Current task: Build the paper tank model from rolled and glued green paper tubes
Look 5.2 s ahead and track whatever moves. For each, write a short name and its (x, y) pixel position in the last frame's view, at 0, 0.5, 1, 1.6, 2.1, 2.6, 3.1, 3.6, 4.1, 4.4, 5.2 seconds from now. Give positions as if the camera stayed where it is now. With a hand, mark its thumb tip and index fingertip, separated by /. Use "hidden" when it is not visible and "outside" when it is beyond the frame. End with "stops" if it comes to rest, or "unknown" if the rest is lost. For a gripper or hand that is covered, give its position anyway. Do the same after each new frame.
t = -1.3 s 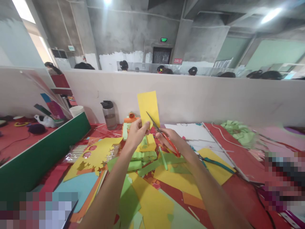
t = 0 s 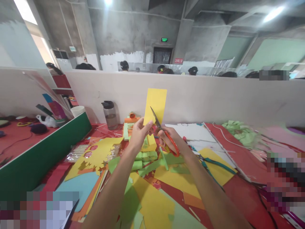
red-handled scissors: (162, 131) (160, 134) (161, 134) (161, 135) (160, 136) (159, 136) (171, 128) (165, 127) (164, 128) (158, 133) (157, 133)
yellow paper rectangle: (155, 106) (154, 109) (159, 111) (161, 116) (159, 120) (161, 123) (167, 173) stops
small yellow paper cutout: hidden hidden hidden hidden hidden hidden (138, 128) (150, 134) (149, 122) (145, 120) (145, 119)
left hand: (154, 121)/(153, 123) (149, 119)/(148, 127) (151, 122)/(150, 127) (151, 124)/(149, 130) (152, 127)/(149, 134) (152, 130)/(148, 137) (146, 131)/(144, 134) (155, 138)/(154, 138) (152, 123)/(151, 126) (147, 120)/(147, 123) (148, 119)/(147, 123)
right hand: (157, 132)/(156, 137) (154, 135)/(156, 140) (155, 136)/(158, 141) (156, 136)/(158, 143) (153, 137)/(158, 144) (152, 138)/(157, 145) (163, 129)/(162, 132) (156, 134)/(158, 130) (157, 129)/(156, 131) (152, 131)/(151, 139) (151, 132)/(149, 136)

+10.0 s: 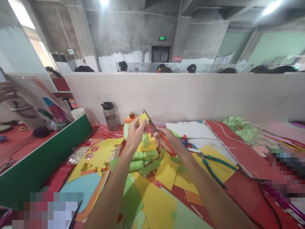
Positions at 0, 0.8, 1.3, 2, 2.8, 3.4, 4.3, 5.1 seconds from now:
small yellow paper cutout: (143, 119) (144, 120) (143, 118) (143, 120) (143, 119) (144, 122) (142, 126) (144, 129)
left hand: (147, 119)/(146, 125) (147, 120)/(147, 125) (146, 118)/(146, 126) (146, 120)/(145, 127) (145, 119)/(146, 124) (148, 121)/(146, 128) (146, 125)/(143, 131) (149, 129)/(144, 136)
right hand: (151, 134)/(152, 138) (152, 134)/(154, 139) (151, 134)/(148, 136) (152, 135)/(155, 139) (152, 134)/(155, 139) (152, 135)/(156, 139) (152, 137)/(158, 142) (157, 140)/(167, 144)

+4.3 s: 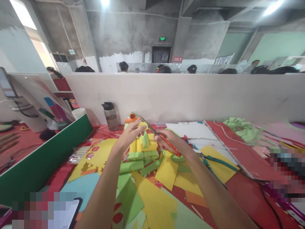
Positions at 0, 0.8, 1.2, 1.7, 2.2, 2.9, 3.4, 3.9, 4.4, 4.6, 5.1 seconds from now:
red-handled scissors: (159, 135) (163, 135) (176, 158) (172, 186) stops
small yellow paper cutout: (143, 126) (144, 129) (141, 129) (146, 140) (157, 158) (159, 158) (162, 155) (151, 161) stops
green paper tube: (132, 167) (132, 167) (132, 167) (132, 167) (132, 167) (143, 162) (152, 158) (149, 164) stops
left hand: (147, 125)/(144, 131) (149, 129)/(145, 136) (144, 128)/(146, 136) (156, 148)/(150, 148) (147, 161)/(143, 157) (134, 172)/(135, 166) (160, 165)/(156, 156) (158, 166)/(155, 160) (156, 166)/(155, 158) (156, 165)/(155, 158) (155, 165)/(155, 155)
right hand: (153, 137)/(159, 142) (158, 141)/(168, 144) (182, 166)/(173, 159) (168, 169)/(164, 162) (159, 158)/(158, 156) (162, 157)/(162, 157) (164, 153)/(163, 152) (159, 165)/(155, 164) (158, 167)/(154, 164) (157, 167)/(154, 161) (156, 167)/(150, 162)

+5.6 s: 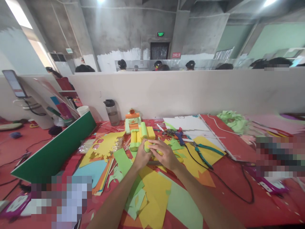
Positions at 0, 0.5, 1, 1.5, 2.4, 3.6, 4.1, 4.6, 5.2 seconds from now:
small yellow paper cutout: (147, 146) (154, 148) (157, 156) hidden hidden hidden hidden hidden hidden
green paper tube: (146, 149) (141, 142) (143, 143) (146, 146) stops
blue hot glue gun: (177, 134) (177, 134) (177, 134) (177, 134) hidden (188, 125) (190, 124) (192, 123) (196, 123)
left hand: (152, 151)/(152, 144) (150, 142)/(145, 143) (152, 145)/(147, 145) (155, 149)/(149, 148) stops
right hand: (153, 150)/(147, 147) (156, 147)/(154, 147) (156, 153)/(155, 153) (179, 139)/(183, 142) unknown

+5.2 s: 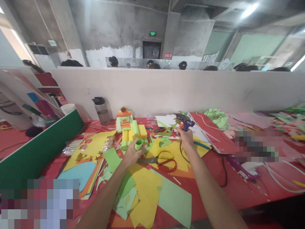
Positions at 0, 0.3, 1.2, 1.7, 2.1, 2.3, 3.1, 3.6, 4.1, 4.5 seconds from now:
blue hot glue gun: (185, 120) (187, 120) (182, 120) (182, 120) (177, 122) (179, 122) (182, 120) (180, 120) (170, 127) (157, 123)
right hand: (177, 128)/(179, 130) (176, 128)/(179, 126) (174, 129)/(177, 127) (174, 129)/(176, 127) (171, 129)/(174, 128) (172, 128)/(175, 126) (174, 126)/(175, 125) (173, 127)/(175, 128) (170, 131)/(172, 140) (156, 127)/(163, 135)

